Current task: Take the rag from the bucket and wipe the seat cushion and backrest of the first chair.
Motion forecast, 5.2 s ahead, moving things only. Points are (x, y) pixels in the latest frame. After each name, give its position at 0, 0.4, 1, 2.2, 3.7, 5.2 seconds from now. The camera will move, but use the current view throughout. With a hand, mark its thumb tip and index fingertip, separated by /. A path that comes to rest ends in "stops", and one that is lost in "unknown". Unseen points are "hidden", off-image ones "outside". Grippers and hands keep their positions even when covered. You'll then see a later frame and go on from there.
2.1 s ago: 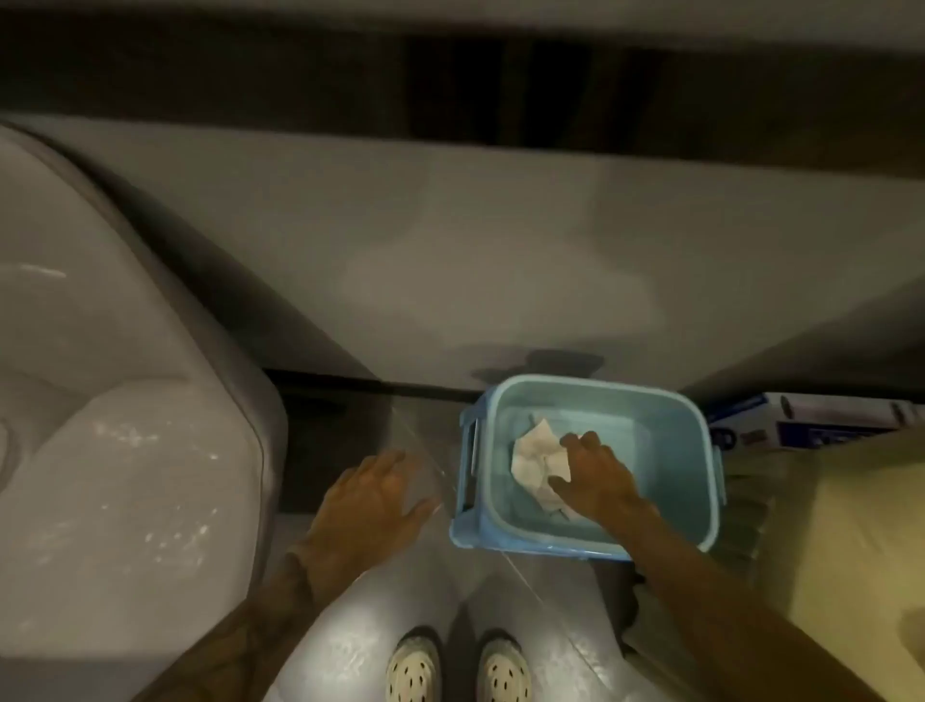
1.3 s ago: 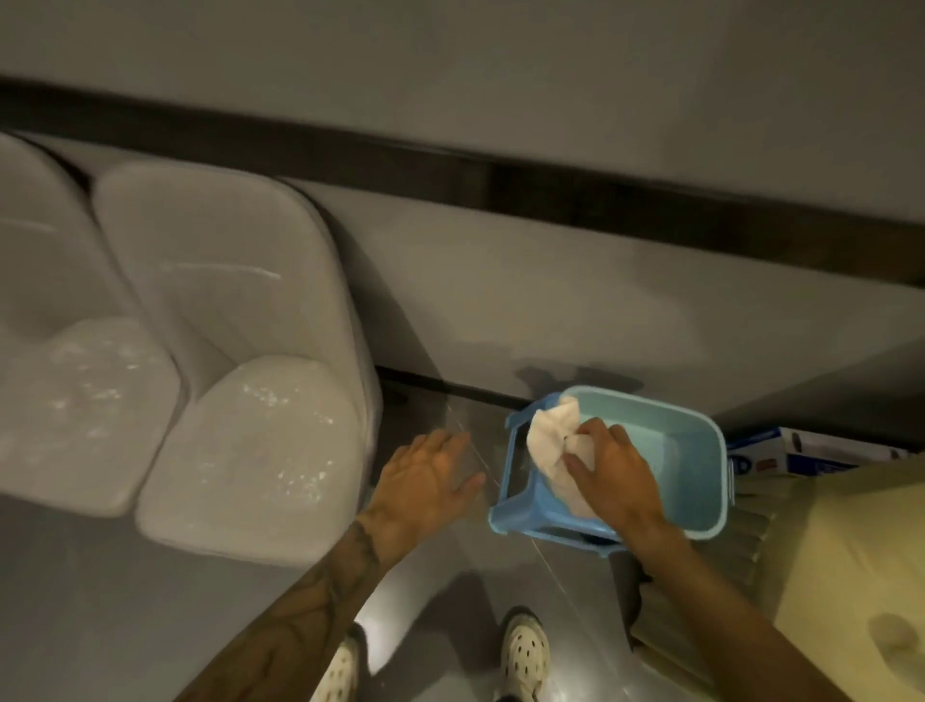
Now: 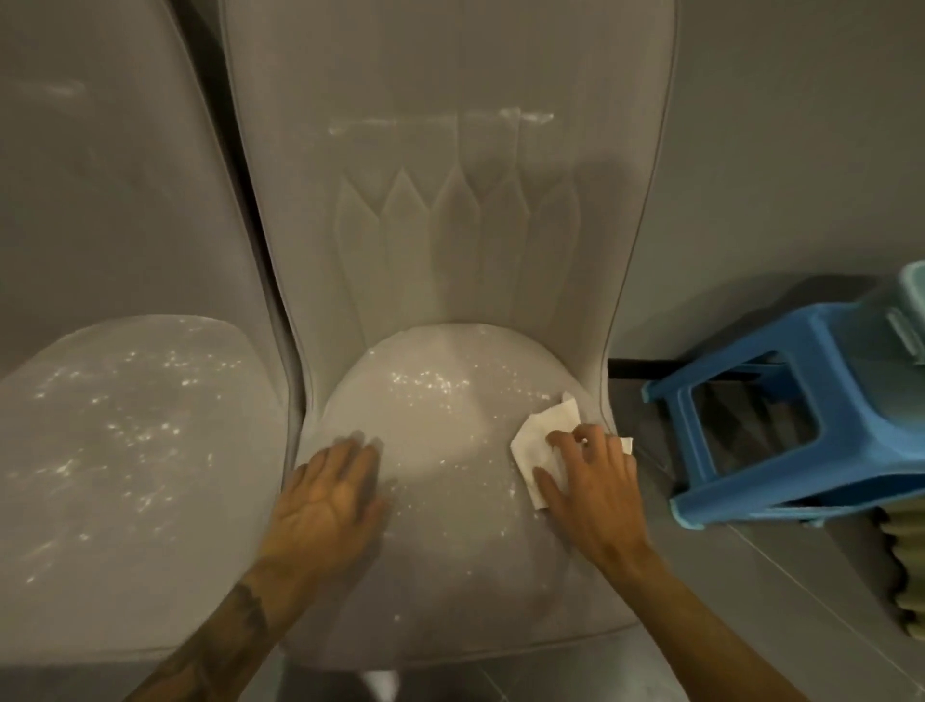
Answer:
white rag: (556, 446) (551, 419) (535, 404) (530, 397) (509, 385) (551, 466)
left hand: (389, 489)/(374, 436) (353, 460)/(348, 438) stops
right hand: (539, 466)/(554, 440) (544, 406)/(556, 401) (522, 389)/(535, 382) (518, 376)/(531, 375) (495, 368)/(507, 364) (541, 447)/(546, 445)

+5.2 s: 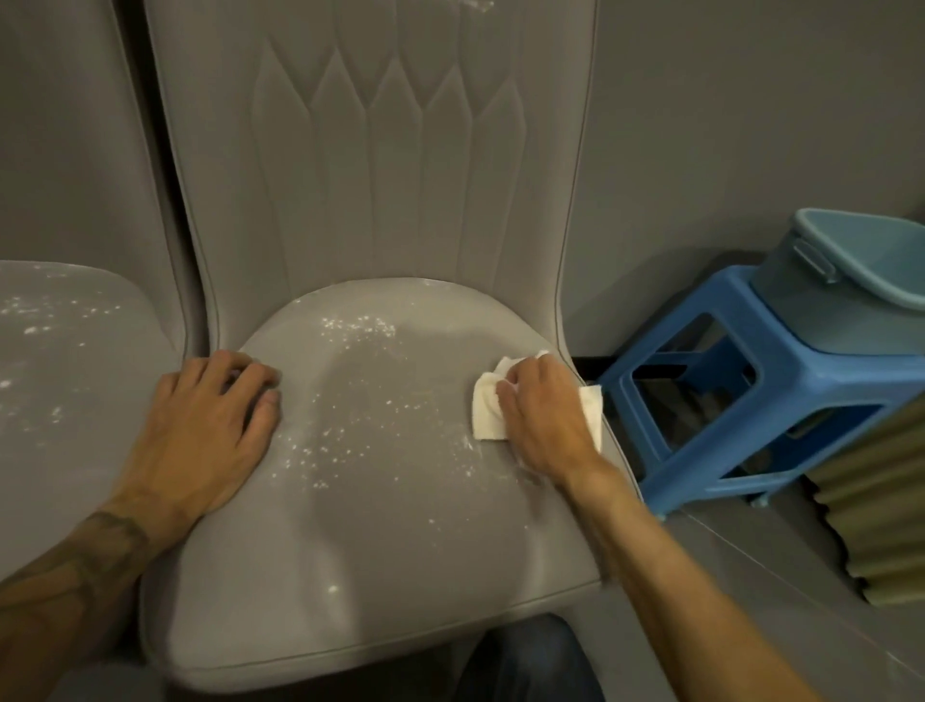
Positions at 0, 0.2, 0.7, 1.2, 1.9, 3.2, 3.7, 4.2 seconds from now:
white rag: (517, 404) (506, 426) (540, 419) (528, 426) (510, 450) (438, 492) (443, 469) (457, 409)
left hand: (267, 395)/(266, 389) (269, 396)/(267, 391) (271, 399)/(265, 396) (262, 449)/(259, 413) (259, 446)/(259, 412) (226, 459)/(219, 429) stops
right hand: (505, 379)/(510, 384) (494, 401)/(503, 403) (534, 394)/(546, 391) (519, 399)/(532, 400) (500, 421)/(512, 421) (434, 472)/(449, 462) (438, 449)/(449, 440) (450, 386)/(463, 385)

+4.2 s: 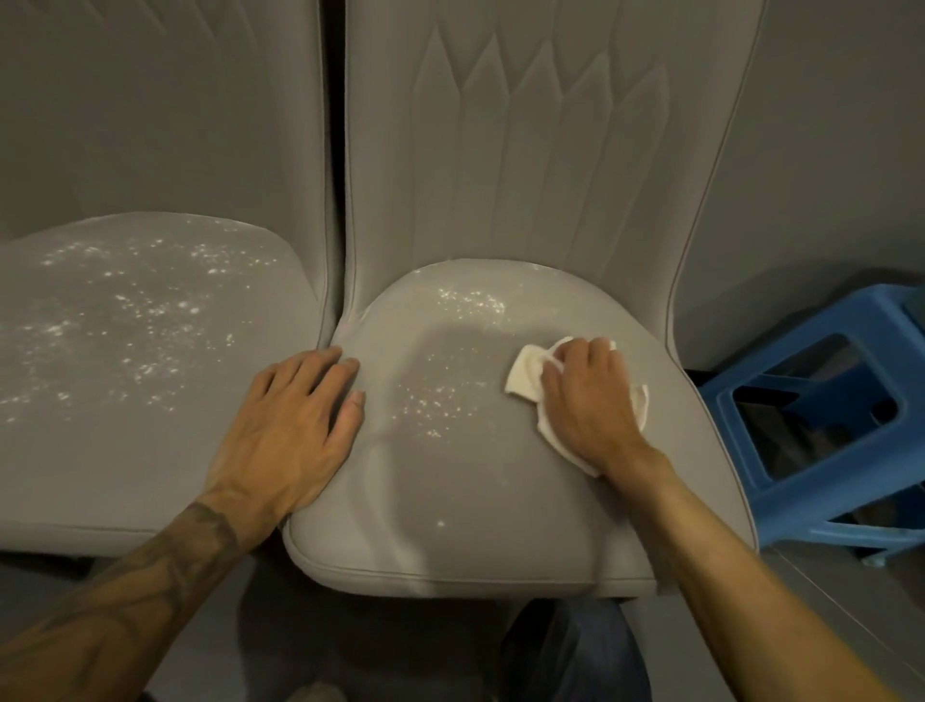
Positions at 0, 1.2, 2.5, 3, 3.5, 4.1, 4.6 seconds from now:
white rag: (558, 388) (536, 355) (471, 316) (452, 300) (405, 321) (410, 349) (439, 344)
left hand: (354, 398)/(346, 371) (352, 399)/(346, 373) (352, 399)/(346, 374) (352, 396)/(347, 370) (348, 399)/(346, 370) (347, 395)/(338, 364) (345, 394)/(330, 361)
right hand: (554, 365)/(565, 367) (531, 333)/(545, 331) (460, 296)/(471, 293) (445, 279)/(460, 275) (386, 303)/(399, 298) (389, 328)/(399, 323) (425, 317)/(438, 314)

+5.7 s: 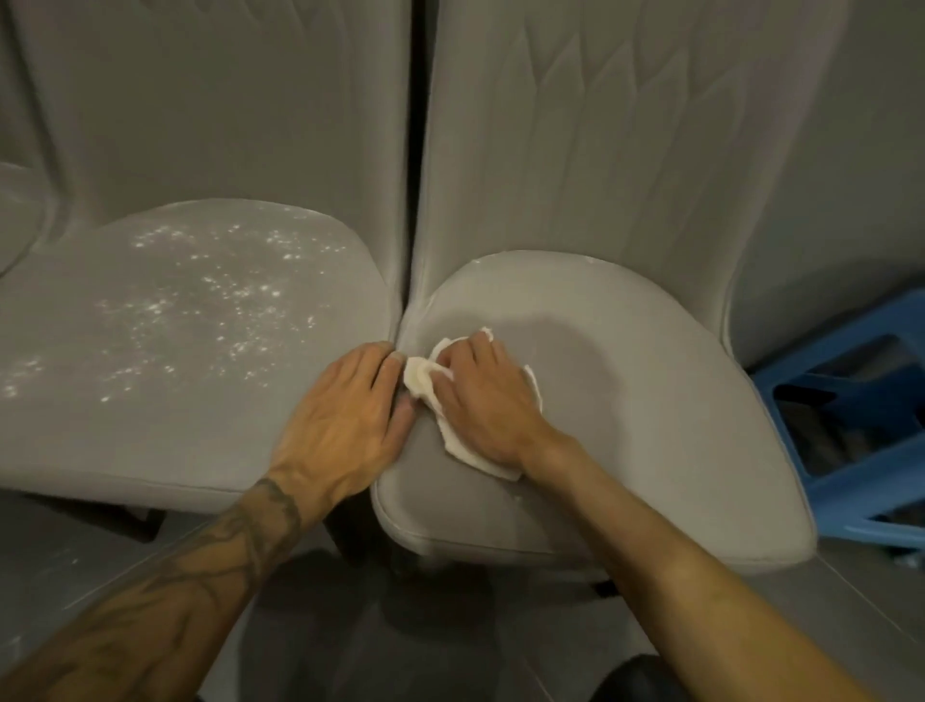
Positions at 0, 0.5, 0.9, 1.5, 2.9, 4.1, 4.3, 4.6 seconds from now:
white rag: (457, 394) (541, 412) (538, 439) (504, 448) (422, 393) (430, 506) (402, 496) (529, 512)
left hand: (410, 392)/(402, 369) (400, 394)/(383, 373) (406, 394)/(390, 368) (406, 388)/(390, 364) (358, 380)/(364, 371) (355, 381)/(356, 365) (374, 383)/(362, 365) (382, 384)/(360, 369)
right hand: (439, 371)/(452, 363) (538, 384)/(549, 383) (540, 408)/(555, 412) (509, 425)/(524, 429) (402, 369)/(419, 366) (423, 465)/(437, 469) (387, 460)/(404, 462) (528, 482)/(539, 492)

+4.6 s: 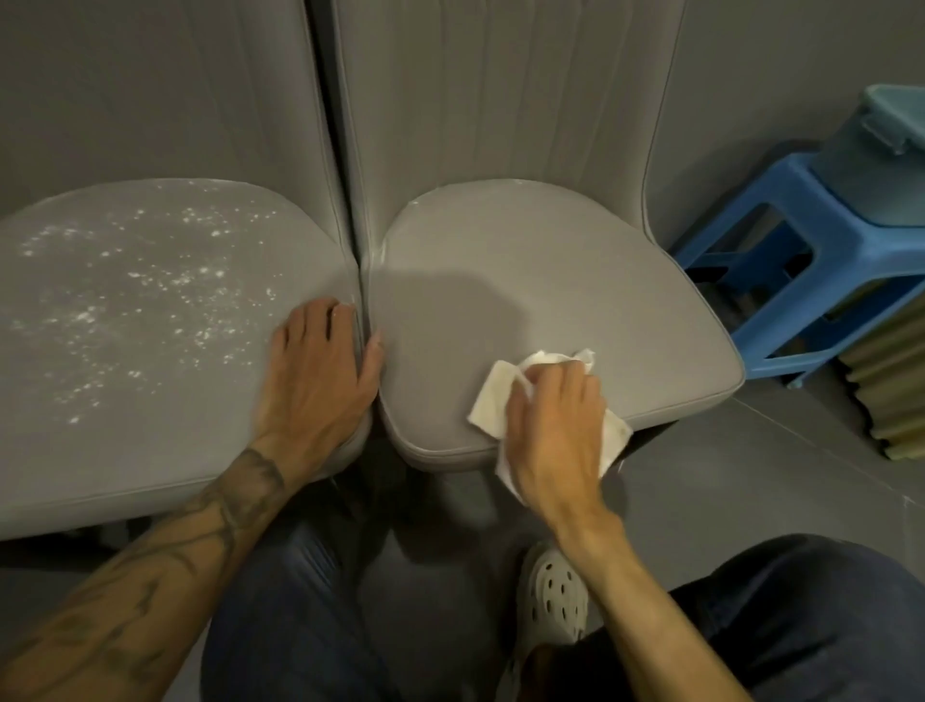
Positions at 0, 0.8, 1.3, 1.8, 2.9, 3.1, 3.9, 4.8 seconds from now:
white rag: (532, 410) (500, 414) (698, 344) (658, 271) (635, 247) (633, 256) (538, 190) (484, 186)
left hand: (368, 336)/(338, 329) (371, 336)/(340, 323) (379, 332)/(344, 319) (387, 333)/(344, 323) (403, 258)/(373, 251) (400, 260)/(371, 255) (395, 259)/(370, 249) (386, 263)/(364, 246)
right hand: (526, 384)/(535, 392) (496, 383)/(502, 385) (708, 313)/(718, 320) (662, 244)/(673, 252) (639, 218)/(656, 223) (628, 238)/(648, 234) (529, 178)/(533, 176) (478, 179)/(481, 178)

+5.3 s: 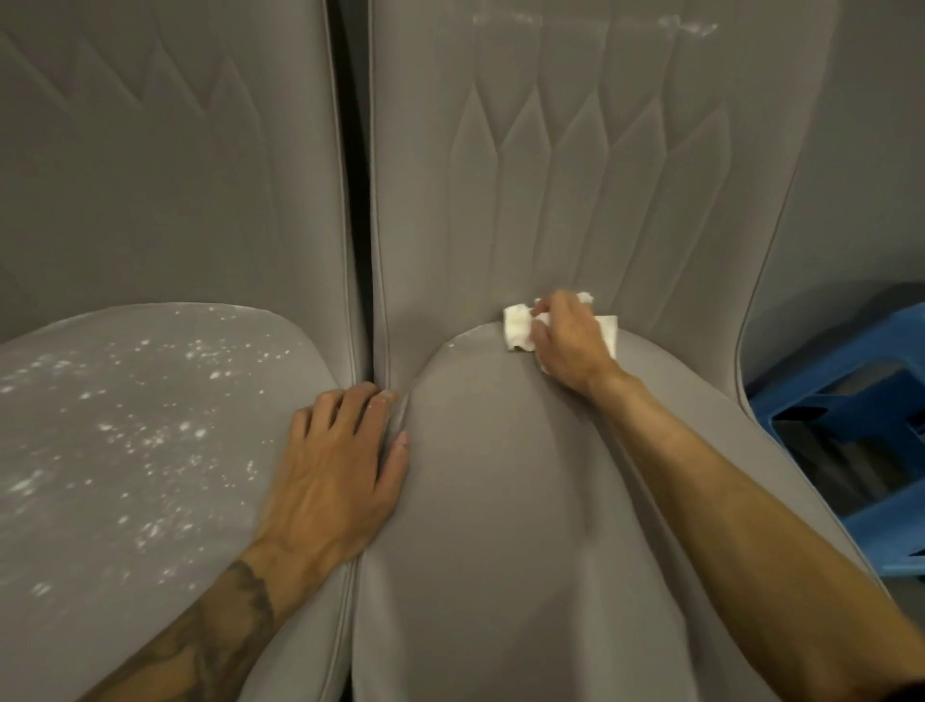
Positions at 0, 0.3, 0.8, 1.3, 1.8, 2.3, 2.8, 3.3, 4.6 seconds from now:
white rag: (552, 329) (490, 340) (503, 334) (467, 353) (450, 382) (434, 399) (406, 474) (437, 408) (437, 403)
left hand: (397, 435)/(382, 400) (395, 434)/(383, 400) (392, 435)/(382, 399) (390, 435)/(384, 400) (365, 444)/(378, 416) (343, 438)/(362, 410) (359, 440)/(360, 406) (349, 424)/(358, 407) (359, 427)/(363, 415)
right hand: (541, 319)/(544, 315) (484, 332)/(483, 326) (500, 325)/(500, 321) (462, 355)/(455, 352) (440, 380)/(435, 378) (427, 395)/(421, 391) (402, 474)/(394, 468) (428, 409)/(430, 394) (431, 404)/(430, 392)

